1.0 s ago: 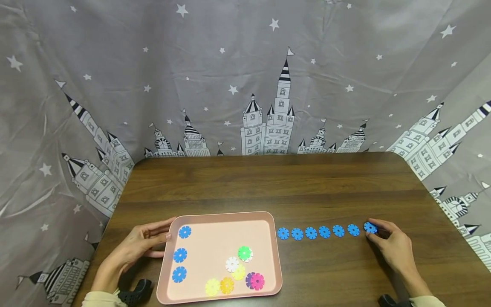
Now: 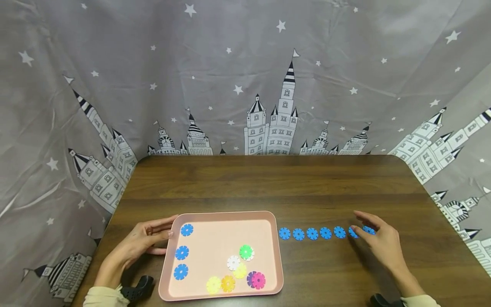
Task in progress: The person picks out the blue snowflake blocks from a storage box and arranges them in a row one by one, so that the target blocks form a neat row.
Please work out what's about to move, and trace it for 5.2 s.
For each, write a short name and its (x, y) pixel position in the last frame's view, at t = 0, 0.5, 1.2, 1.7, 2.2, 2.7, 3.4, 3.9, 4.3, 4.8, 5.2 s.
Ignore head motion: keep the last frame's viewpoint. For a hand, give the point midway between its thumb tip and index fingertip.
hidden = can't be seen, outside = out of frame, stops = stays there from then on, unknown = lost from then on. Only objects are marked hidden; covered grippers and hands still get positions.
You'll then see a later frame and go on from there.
blue snowflake block: (186, 229) (186, 229) (186, 229) (186, 229) (186, 229) (186, 231) (184, 232) (197, 231) (213, 232) (246, 227) (272, 223)
right hand: (343, 219) (277, 211) (223, 219) (203, 226) (187, 230) (176, 229) (172, 231) (185, 229) (202, 229) (233, 224) (259, 221)

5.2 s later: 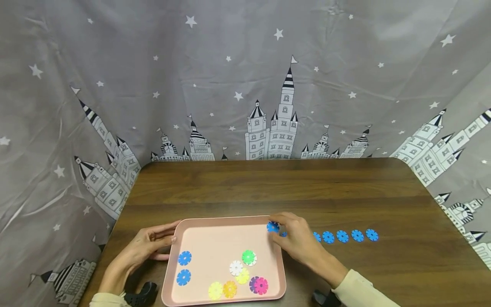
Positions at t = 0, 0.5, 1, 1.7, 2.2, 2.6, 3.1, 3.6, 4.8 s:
blue snowflake block: (273, 227) (305, 225) (356, 229) (390, 233) (386, 234) stops
right hand: (260, 225) (294, 223) (343, 227) (378, 232) (374, 232) (357, 221) (286, 219) (242, 231) (187, 254)

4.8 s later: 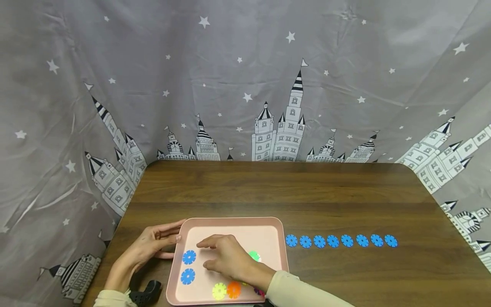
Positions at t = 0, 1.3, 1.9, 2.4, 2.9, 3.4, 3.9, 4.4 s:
blue snowflake block: (189, 257) (188, 259) (187, 258) (190, 259) (215, 251) (235, 247) (268, 237) (310, 231)
right hand: (193, 253) (176, 257) (176, 256) (178, 256) (201, 249) (222, 245) (255, 235) (298, 229)

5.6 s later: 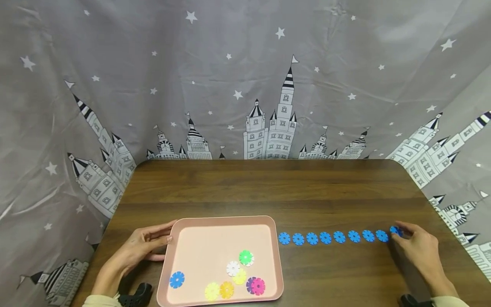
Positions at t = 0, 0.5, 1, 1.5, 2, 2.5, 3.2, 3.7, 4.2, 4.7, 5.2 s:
right hand: (384, 229) (384, 230) (384, 226) (312, 226) (251, 242) (221, 256) (195, 269) (181, 276) (174, 278) (164, 282) (164, 279)

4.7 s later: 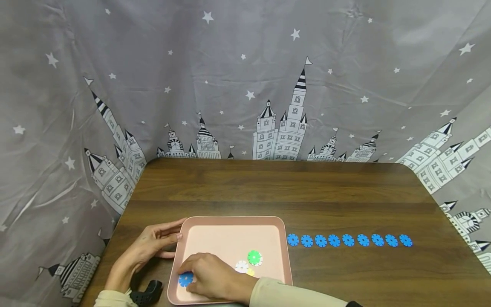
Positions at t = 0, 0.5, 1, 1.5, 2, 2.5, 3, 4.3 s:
blue snowflake block: (186, 279) (187, 277) (204, 265) (237, 251) (266, 238) (296, 229) (337, 228) (424, 241)
right hand: (174, 279) (174, 276) (191, 263) (224, 250) (254, 237) (285, 228) (327, 228) (413, 239)

